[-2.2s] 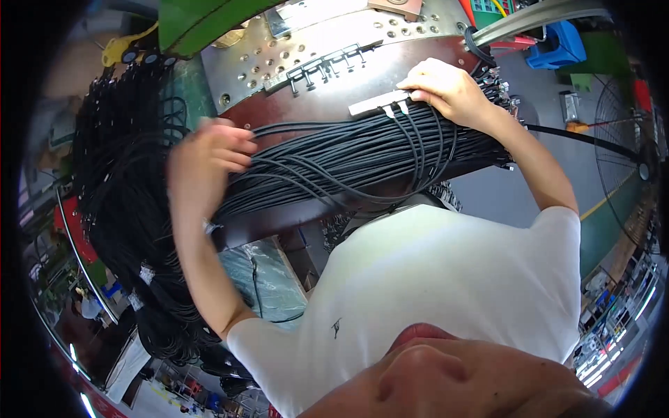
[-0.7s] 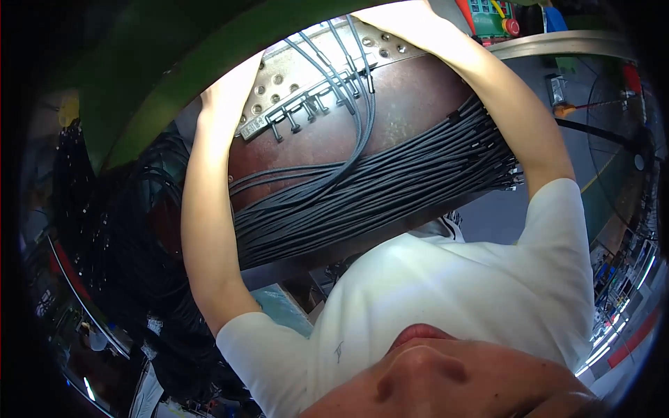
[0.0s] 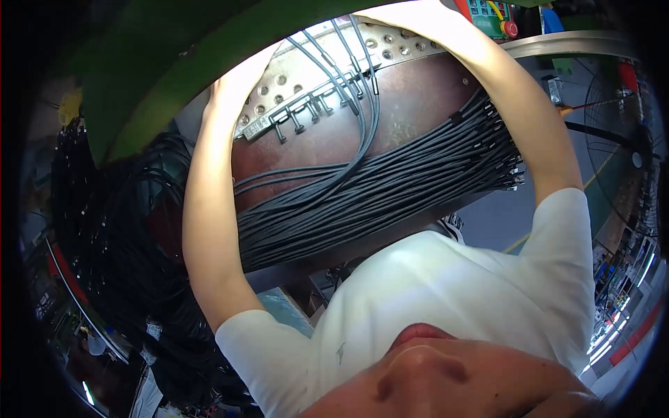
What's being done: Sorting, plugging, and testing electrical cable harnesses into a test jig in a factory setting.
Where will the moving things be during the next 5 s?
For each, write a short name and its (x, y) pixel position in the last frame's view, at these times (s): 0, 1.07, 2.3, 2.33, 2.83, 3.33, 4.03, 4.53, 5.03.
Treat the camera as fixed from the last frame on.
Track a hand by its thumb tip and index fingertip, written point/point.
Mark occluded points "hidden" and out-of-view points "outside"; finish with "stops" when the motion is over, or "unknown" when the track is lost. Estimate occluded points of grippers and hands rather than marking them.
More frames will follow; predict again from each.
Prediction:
slotted metal fixture bar: (309, 98) (309, 98) (309, 98) (309, 98) (309, 98) (310, 94) (386, 100) stops
small bunch of black cables: (361, 120) (364, 126) (364, 126) (364, 126) (335, 150) (210, 127) (355, 135) stops
small bunch of black cables: hidden hidden hidden hidden hidden hidden (465, 120) (464, 154) (427, 193)
black plastic molding runner: (314, 109) (314, 109) (314, 109) (314, 109) (314, 109) (347, 97) hidden hidden hidden
left hand: (293, 34)/(264, 20) (333, 294)/(327, 279) (354, 288)/(364, 268) (361, 288)/(372, 266) (378, 185)/(357, 148) (254, 169)/(236, 134) (261, 196)/(255, 190) (467, 172)/(454, 184) (432, 187)/(445, 186)
right hand: (368, 5)/outside (546, 142)/(550, 130) (536, 118)/(534, 94) (520, 108)/(513, 82) (340, 142)/(304, 82) (368, 79)/(372, 39) (524, 111)/(532, 99) (495, 128)/(498, 111) (393, 106)/(394, 89)

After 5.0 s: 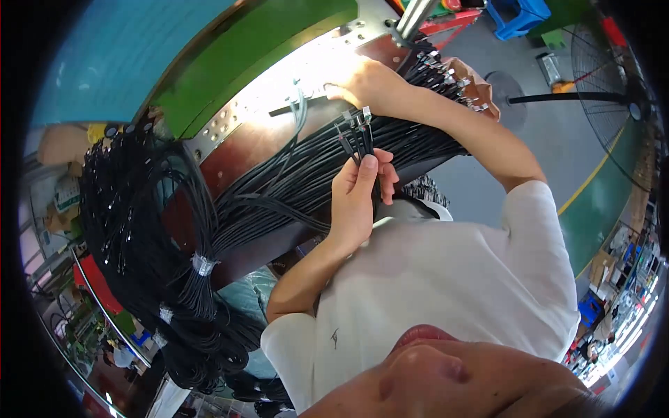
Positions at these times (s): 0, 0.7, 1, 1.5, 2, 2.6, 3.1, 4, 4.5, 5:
slotted metal fixture bar: (326, 95) (338, 120) (338, 119) (335, 120) (330, 123) (341, 118) (355, 110) (351, 112) (349, 111) (336, 120)
small bunch of black cables: (297, 127) (297, 127) (297, 127) (297, 127) (297, 127) (297, 127) (297, 127) (297, 127) (297, 127) (299, 90)
small bunch of black cables: (365, 162) (306, 194) (329, 178) (332, 190) (353, 187) (357, 175) (377, 161) (371, 163) (377, 144) (370, 164)
left hand: (364, 155)/(384, 154) (296, 186)/(316, 168) (301, 168)/(326, 162) (313, 175)/(338, 176) (335, 159)/(364, 173) (322, 149)/(343, 156) (360, 154)/(361, 152) (334, 181)/(343, 164) (390, 172)/(389, 151) (265, 49)/(287, 44)
right hand: (336, 99)/(335, 84) (347, 125)/(346, 116) (324, 139)/(326, 130) (342, 122)/(333, 116) (340, 138)/(325, 131) (366, 120)/(348, 112) (375, 102)/(366, 95) (373, 104)/(370, 98) (375, 103)/(371, 97) (294, 21)/(293, 18)

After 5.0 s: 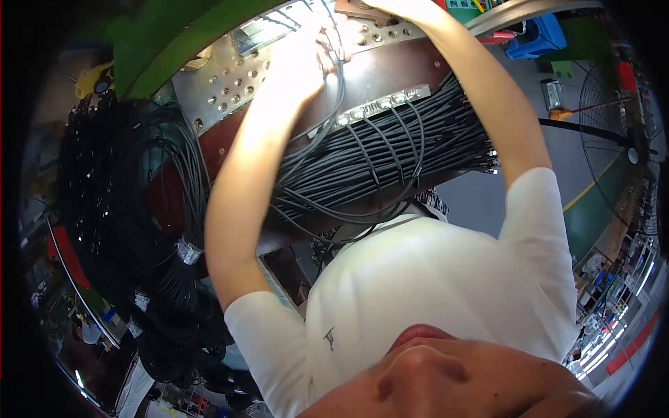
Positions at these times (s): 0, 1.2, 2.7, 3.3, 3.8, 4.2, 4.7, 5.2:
small bunch of black cables: (395, 162) (393, 168) (347, 106) (344, 101) (344, 101) (344, 101) (344, 101) (270, 105)
black plastic molding runner: hidden (349, 74) (349, 74) (349, 74) (349, 74) (349, 74) (349, 74) (387, 77)
left hand: (314, 14)/(336, 16) (287, 133)/(307, 141) (283, 27)/(263, 14) (276, 180)/(267, 147) (296, 229)/(290, 218) (292, 223)/(286, 209) (362, 258)/(379, 226) (277, 155)/(267, 117)
right hand: outside (380, 106)/(375, 94) (331, 4)/(335, 3) (454, 46)/(445, 27) (454, 168)/(457, 152) (454, 163)/(454, 150) (513, 106)/(511, 95) (415, 75)/(418, 62)

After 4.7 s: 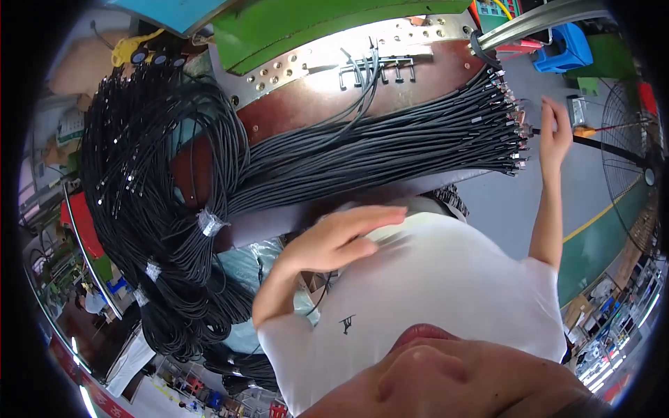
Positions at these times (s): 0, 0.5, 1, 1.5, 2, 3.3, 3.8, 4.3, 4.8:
slotted metal fixture bar: (370, 57) (375, 61) (369, 61) (366, 60) (393, 108) (393, 108) (396, 106) (402, 104) (402, 104)
small bunch of black cables: (366, 99) (297, 95) (338, 101) stops
small bunch of black cables: hidden hidden (382, 98) (444, 120) (409, 149) (382, 159) (395, 155) (415, 159) (406, 156)
black plastic molding runner: (377, 69) (411, 72) hidden hidden hidden hidden hidden hidden hidden
left hand: (380, 246)/(399, 216) (302, 143)/(294, 106) (282, 139)/(277, 132) (441, 143)/(418, 138) (422, 150)/(435, 148) (383, 155)/(406, 166) (399, 157)/(410, 178) (422, 170)/(425, 174) (367, 110)/(401, 110)
right hand: (532, 108)/(530, 97) (437, 73)/(440, 60) (448, 70)/(444, 51) (383, 57)/(367, 45) (439, 76)/(414, 76) (397, 113)/(390, 104) (406, 110)/(401, 102) (436, 98)/(431, 89) (426, 100)/(426, 94)

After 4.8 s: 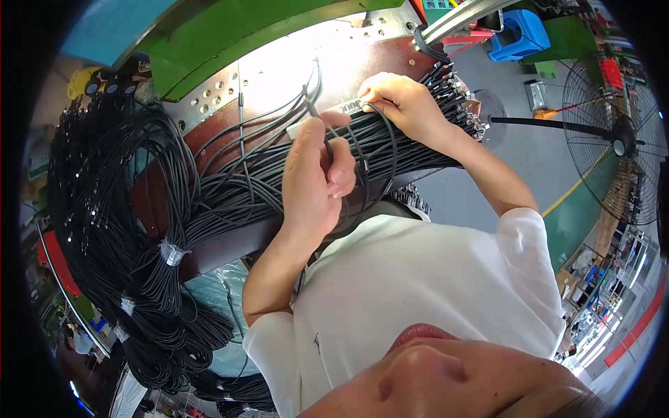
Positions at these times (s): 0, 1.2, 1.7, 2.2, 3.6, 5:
small bunch of black cables: (287, 113) (308, 70) (288, 90) (118, 211) hidden hidden
small bunch of black cables: (358, 162) (370, 161) (370, 161) (370, 161) (316, 105) (314, 109)
left hand: (309, 120)/(346, 115) (292, 14)/(313, 18) (269, 49)/(298, 59) (84, 233)/(91, 235) (240, 34)/(245, 13) (279, 240)/(273, 227)
right hand: (375, 102)/(375, 96) (347, 27)/(343, 15) outside (330, 64)/(326, 49) (302, 5)/(302, 4) (433, 167)/(435, 152)

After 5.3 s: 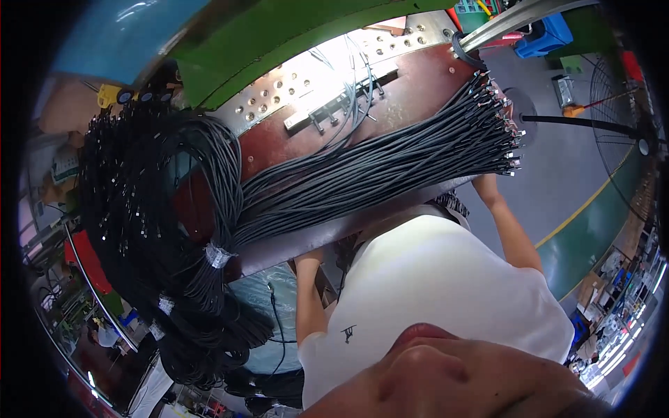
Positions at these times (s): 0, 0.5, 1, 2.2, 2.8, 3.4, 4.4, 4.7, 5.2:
slotted metal fixture bar: (341, 100) (341, 100) (345, 93) (354, 100) (382, 87) (402, 130) stops
small bunch of black cables: (353, 115) (353, 115) (295, 141) (329, 133) stops
small bunch of black cables: hidden hidden hidden (370, 123) (474, 125) (393, 161) (372, 189) (377, 189) (385, 187)
left hand: (317, 233)/(312, 218) (357, 255)/(366, 238) (342, 142)/(295, 117) (275, 167)/(271, 160) (486, 132)/(485, 144) (401, 168)/(415, 166) (368, 191)/(393, 189) (373, 190)/(398, 191) (382, 187)/(407, 196)
right hand: (469, 163)/(467, 151) (525, 120)/(526, 107) (388, 100)/(393, 71) (441, 79)/(434, 61) (405, 86)/(389, 74) (395, 151)/(387, 152) (397, 147)/(388, 142) (394, 150)/(388, 144) (405, 134)/(403, 130)

